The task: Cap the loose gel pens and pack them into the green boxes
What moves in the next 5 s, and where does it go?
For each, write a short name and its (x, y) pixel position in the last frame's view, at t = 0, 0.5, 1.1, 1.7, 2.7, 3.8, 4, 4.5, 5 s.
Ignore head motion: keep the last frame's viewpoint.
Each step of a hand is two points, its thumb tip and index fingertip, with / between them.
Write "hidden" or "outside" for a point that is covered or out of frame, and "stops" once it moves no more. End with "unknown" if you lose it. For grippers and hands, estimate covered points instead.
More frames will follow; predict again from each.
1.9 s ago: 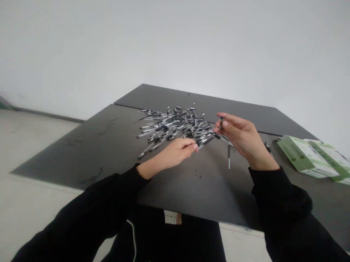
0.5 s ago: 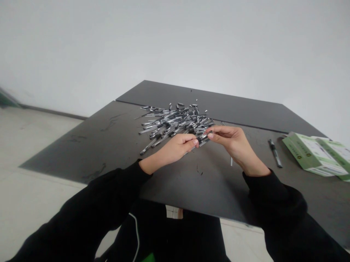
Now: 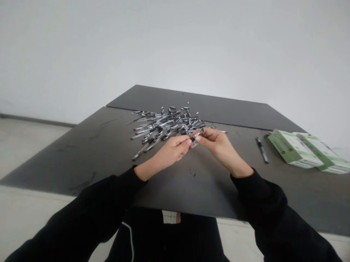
clear gel pen with black grip: (194, 137) (260, 138) (260, 150) stops
clear pen cap with black clip: (200, 132) (263, 118) (258, 142) stops
clear pen barrel with black grip: hidden hidden hidden hidden (188, 149) (190, 159) (189, 159) (186, 149) (126, 109)
thin black ink refill: (223, 156) (223, 156) (223, 156) (223, 156) (223, 152) (235, 137) (234, 138) (199, 137) hidden
left hand: (193, 141)/(187, 150) (192, 145)/(196, 151) (189, 148)/(190, 157) (186, 144)/(186, 152) (195, 146)/(194, 156) (199, 156)/(197, 169) (198, 156)/(196, 169) (190, 143)/(190, 157) (125, 95)/(134, 107)
right hand: (193, 139)/(191, 138) (253, 124)/(252, 134) (262, 144)/(262, 149) (223, 139)/(222, 140) (220, 151)/(226, 161) (222, 138)/(220, 143) (221, 140)/(220, 144) (204, 146)/(202, 138) (184, 144)/(175, 145)

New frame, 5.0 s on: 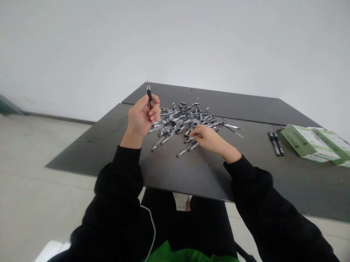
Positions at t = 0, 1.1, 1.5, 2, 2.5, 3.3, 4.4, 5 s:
clear pen barrel with black grip: (150, 104) (164, 112) (169, 112) (186, 128) (187, 130) (188, 132) stops
small silver pen tip: hidden hidden (192, 125) (201, 121) (202, 123) (197, 126) (195, 128) (200, 122)
left hand: (149, 91)/(158, 102) (168, 101)/(171, 112) (174, 107)/(176, 117) (191, 129)/(190, 137) (192, 129)/(192, 138) (191, 130)/(193, 139) (196, 129)/(194, 137) (194, 124)/(195, 135)
right hand: (198, 137)/(190, 138) (191, 136)/(189, 138) (193, 126)/(191, 128) (200, 122)/(201, 122) (200, 123)/(202, 124) (196, 127)/(198, 127) (192, 126)/(194, 132) (198, 119)/(199, 124)

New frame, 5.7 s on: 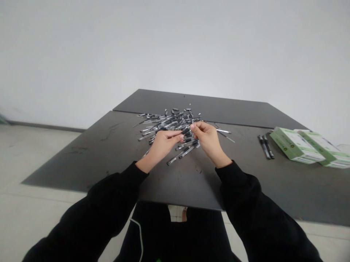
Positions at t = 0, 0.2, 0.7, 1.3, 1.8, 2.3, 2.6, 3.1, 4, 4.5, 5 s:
clear pen barrel with black grip: (179, 136) (179, 140) (179, 140) (177, 138) (178, 138) (181, 141) (181, 140) (183, 142) (199, 143) (274, 142) (268, 142)
clear pen cap with black clip: hidden hidden hidden hidden (218, 121) (203, 125) (203, 125) (197, 133) (209, 138) (270, 135) (267, 136)
left hand: (184, 136)/(183, 139) (183, 133)/(184, 143) (184, 134)/(186, 143) (180, 134)/(182, 139) (179, 136)/(182, 141) (185, 139)/(184, 147) (186, 139)/(184, 147) (187, 141)/(182, 150) (199, 146)/(196, 156) (191, 146)/(190, 153) (184, 141)/(184, 148)
right hand: (189, 124)/(191, 130) (188, 125)/(190, 131) (189, 123)/(192, 130) (218, 120)/(217, 118) (217, 122)/(218, 123) (202, 127)/(201, 127) (203, 127)/(201, 127) (196, 134)/(196, 135) (200, 140)/(197, 149) (270, 141)/(267, 143) (258, 143)/(260, 142)

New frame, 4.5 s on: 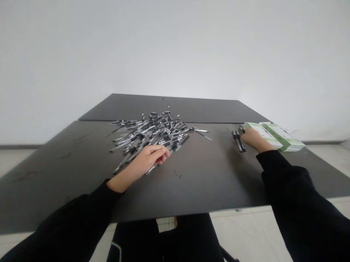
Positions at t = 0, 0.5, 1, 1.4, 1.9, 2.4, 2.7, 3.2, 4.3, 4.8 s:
clear pen barrel with black grip: (199, 130) (199, 130) (199, 130) (198, 135) (205, 142) (212, 149) (222, 137) (202, 170) (193, 175) (163, 154)
thin black ink refill: (203, 135) (203, 135) (203, 135) (200, 139) (204, 147) (212, 154) (233, 164) hidden hidden (168, 139)
left hand: (167, 151)/(168, 159) (159, 146)/(161, 153) (159, 146)/(161, 153) (161, 147)/(162, 154) (177, 149)/(183, 149) (206, 142)/(209, 144) (208, 138)/(207, 139) (193, 177)/(198, 177) (182, 183)/(191, 183) (165, 160)/(166, 165)
right hand: (242, 135)/(240, 137) (233, 138)/(234, 137) (206, 134)/(207, 136) (206, 142)/(206, 143) (209, 153)/(211, 156) (216, 161)/(216, 165) (233, 175)/(240, 179) (256, 149)/(246, 155) (217, 156)/(213, 160) (192, 150)/(185, 142)

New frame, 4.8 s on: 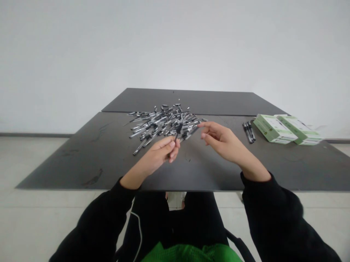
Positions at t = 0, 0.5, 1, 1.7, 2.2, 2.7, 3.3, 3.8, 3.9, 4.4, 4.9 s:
clear pen barrel with black grip: (176, 136) (163, 117) (168, 126) (166, 126) (167, 127) (168, 129) (174, 136) (176, 137) stops
left hand: (177, 143)/(178, 148) (166, 118)/(166, 123) (172, 125)/(173, 131) (170, 124)/(171, 130) (170, 126)/(172, 132) (171, 128)/(172, 134) (176, 136)/(178, 141) (178, 138)/(179, 143) stops
right hand: (201, 136)/(195, 130) (209, 125)/(201, 122) (206, 122)/(205, 122) (209, 121)/(204, 119) (201, 123)/(203, 125) (210, 122)/(208, 122) (192, 122)/(194, 121) (189, 127)/(188, 127) stops

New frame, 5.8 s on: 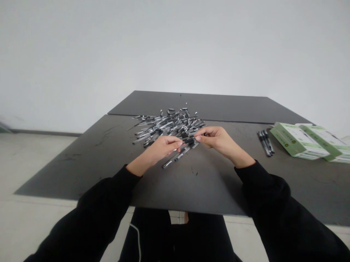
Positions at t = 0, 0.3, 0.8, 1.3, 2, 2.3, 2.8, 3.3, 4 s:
clear pen barrel with black grip: (182, 142) (182, 141) (182, 141) (177, 149) (181, 144) (180, 141) stops
clear pen cap with black clip: (206, 135) hidden hidden hidden hidden (202, 134) (206, 126) (201, 131) (191, 138)
left hand: (184, 144)/(181, 149) (182, 143)/(182, 144) (184, 145)/(183, 142) (182, 137)/(183, 146) (184, 142)/(182, 153) (182, 142)/(182, 147) (182, 141)/(181, 149) (183, 140)/(181, 150) (182, 142)/(179, 151)
right hand: (194, 139)/(195, 138) (194, 136)/(196, 138) (192, 137)/(194, 139) (190, 140)/(192, 142) (190, 139)/(192, 140) (195, 140)/(193, 132) (202, 126)/(204, 126) (199, 130)/(201, 130) (190, 138)/(194, 138)

